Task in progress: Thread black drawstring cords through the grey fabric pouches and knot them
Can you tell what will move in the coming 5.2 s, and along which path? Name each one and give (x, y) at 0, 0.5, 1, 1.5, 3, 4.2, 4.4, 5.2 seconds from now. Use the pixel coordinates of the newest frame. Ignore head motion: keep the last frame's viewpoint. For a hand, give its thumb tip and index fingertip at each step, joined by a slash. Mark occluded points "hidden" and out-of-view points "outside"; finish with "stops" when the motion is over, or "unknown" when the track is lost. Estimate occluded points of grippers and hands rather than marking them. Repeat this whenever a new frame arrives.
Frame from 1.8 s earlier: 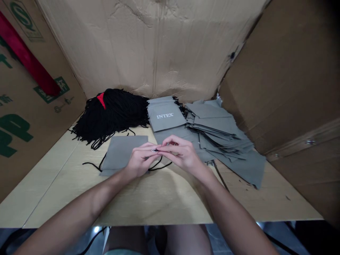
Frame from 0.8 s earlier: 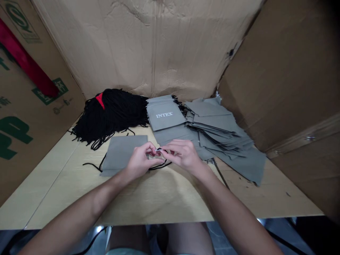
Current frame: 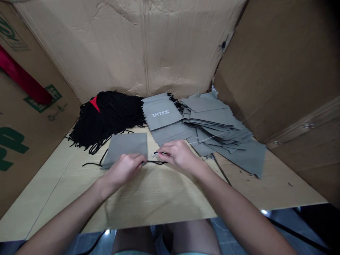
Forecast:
grey fabric pouch: (126, 149) (133, 141) (134, 141) (135, 141) (135, 141) (134, 147) (132, 147) (128, 148)
black drawstring cord: (155, 161) (153, 152) (153, 154) (153, 154) (153, 154) (157, 161) (155, 159) (158, 165)
thin metal threading needle: (189, 145) (180, 148) (178, 146) (178, 146) (177, 146) (152, 155) (152, 154) (153, 150)
left hand: (140, 161)/(146, 164) (142, 156)/(145, 158) (143, 157)/(145, 161) (144, 158)/(145, 160) (144, 158)/(146, 160) (146, 160)/(149, 160) (147, 161)/(151, 159) (147, 165)/(153, 162)
right hand: (159, 154)/(159, 155) (158, 150)/(157, 152) (157, 152)/(156, 155) (158, 152)/(157, 155) (157, 152)/(156, 155) (156, 156)/(154, 161) (157, 156)/(153, 161) (156, 156)/(156, 159)

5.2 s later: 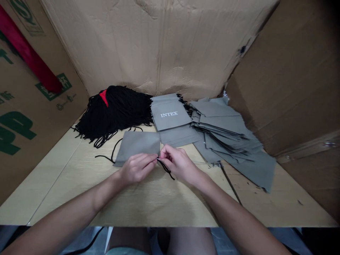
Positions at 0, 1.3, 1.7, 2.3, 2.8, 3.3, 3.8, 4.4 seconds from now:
grey fabric pouch: (138, 147) (140, 147) (139, 147) (139, 145) (142, 142) (151, 138) (150, 137) (150, 135)
black drawstring cord: (164, 166) (165, 172) (168, 170) (165, 174) (169, 163) (125, 143) (124, 145) (125, 139)
thin metal threading needle: (160, 150) (161, 159) (164, 161) (164, 161) (162, 157) (154, 150) (147, 143) (148, 140)
left hand: (154, 165)/(159, 163) (157, 166)/(161, 162) (156, 166)/(160, 164) (158, 165)/(160, 163) (153, 157)/(160, 153) (127, 143)/(128, 141) (123, 132)/(123, 137) (128, 133)/(126, 135)
right hand: (162, 158)/(162, 160) (164, 160)/(163, 166) (171, 162)/(173, 168) (165, 163)/(161, 164) (163, 161)/(162, 158) (169, 150)/(173, 153) (171, 149)/(175, 151) (171, 146)/(175, 147)

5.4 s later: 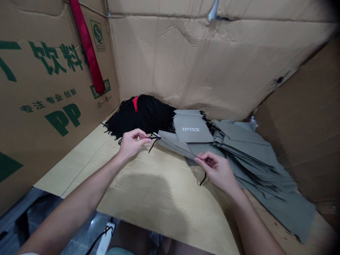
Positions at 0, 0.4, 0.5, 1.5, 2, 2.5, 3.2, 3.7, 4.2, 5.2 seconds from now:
left hand: (152, 141)/(147, 138) (164, 158)/(165, 156) (160, 151)/(160, 149) (160, 154)/(154, 145) (158, 141)/(159, 140) (151, 136)/(149, 137) stops

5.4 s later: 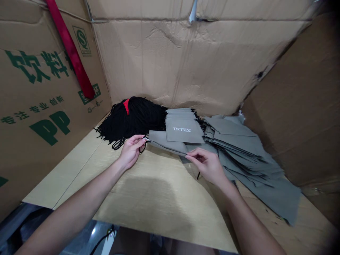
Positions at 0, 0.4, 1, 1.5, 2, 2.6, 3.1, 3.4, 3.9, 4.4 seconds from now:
grey fabric pouch: (167, 143) (168, 143) (168, 143) (168, 143) (168, 144) (167, 144) (167, 144) (166, 148) (167, 150) (167, 150)
thin metal threading needle: (166, 147) (167, 148) (167, 149) (169, 150) (170, 151) (171, 151) (171, 151) (174, 153) (178, 153) (178, 154)
left hand: (145, 140)/(143, 137) (146, 140)/(146, 138) (141, 135)/(140, 139) (141, 139)/(148, 141) (145, 143)/(146, 142) (145, 144)/(146, 141) (146, 146)/(147, 142) (145, 146)/(146, 144) stops
right hand: (187, 156)/(188, 159) (187, 156)/(189, 159) (187, 156)/(188, 159) (188, 157)/(189, 152) (190, 157)/(192, 158) (193, 156)/(191, 158) stops

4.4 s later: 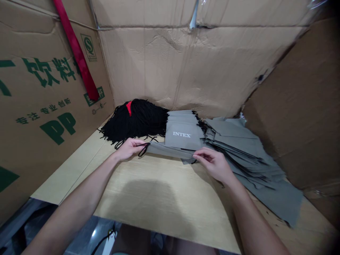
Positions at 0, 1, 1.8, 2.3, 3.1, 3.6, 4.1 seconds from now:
grey fabric pouch: (168, 151) (148, 137) (138, 130) (147, 141) (164, 176) (171, 179) (168, 173)
black drawstring cord: (144, 149) (127, 135) (120, 135) (164, 120) (152, 148) (149, 154) (148, 149)
thin metal threading needle: (179, 154) (191, 143) (199, 136) (186, 147) (180, 146) (180, 146) (180, 150)
left hand: (146, 148)/(149, 146) (131, 132)/(131, 131) (120, 127)/(119, 124) (132, 129)/(131, 129) (154, 149)/(154, 152) (150, 157)/(150, 155) (145, 150)/(145, 150)
right hand: (194, 155)/(194, 158) (209, 150)/(208, 151) (219, 148)/(218, 149) (204, 158)/(203, 159) (190, 166)/(188, 161) (195, 164)/(191, 159) (197, 156)/(195, 154)

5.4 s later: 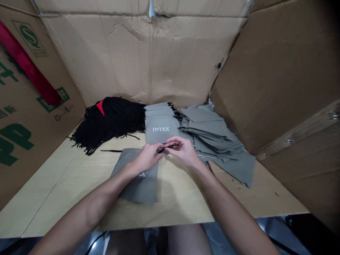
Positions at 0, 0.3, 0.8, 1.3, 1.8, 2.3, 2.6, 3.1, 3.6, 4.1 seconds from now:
grey fabric pouch: (136, 176) (132, 178) (129, 181) (128, 183) (127, 183) (127, 183) (126, 182) (127, 184) (126, 181) (126, 180)
black drawstring cord: (163, 149) (163, 150) (160, 152) (160, 156) (160, 156) (159, 155) (160, 158) (155, 159) (157, 156) (157, 156)
thin metal threading needle: (173, 146) (193, 151) (194, 152) (189, 154) (182, 152) (180, 148) (179, 146) (187, 154) (187, 151) (187, 149)
left hand: (165, 155)/(167, 151) (160, 155)/(161, 156) (155, 156)/(157, 158) (155, 156)/(157, 158) (155, 157)/(156, 159) (153, 157)/(154, 158) (155, 158)/(155, 158) (157, 162)/(155, 155) (153, 159)/(151, 157) (153, 158)/(152, 157)
right hand: (165, 149)/(166, 143) (166, 150)/(167, 142) (167, 149)/(168, 142) (156, 161)/(154, 156) (163, 153)/(163, 153) (167, 151)/(168, 152) (166, 144)/(164, 146) (158, 160)/(157, 156) (164, 158)/(164, 153) (167, 154)/(167, 150)

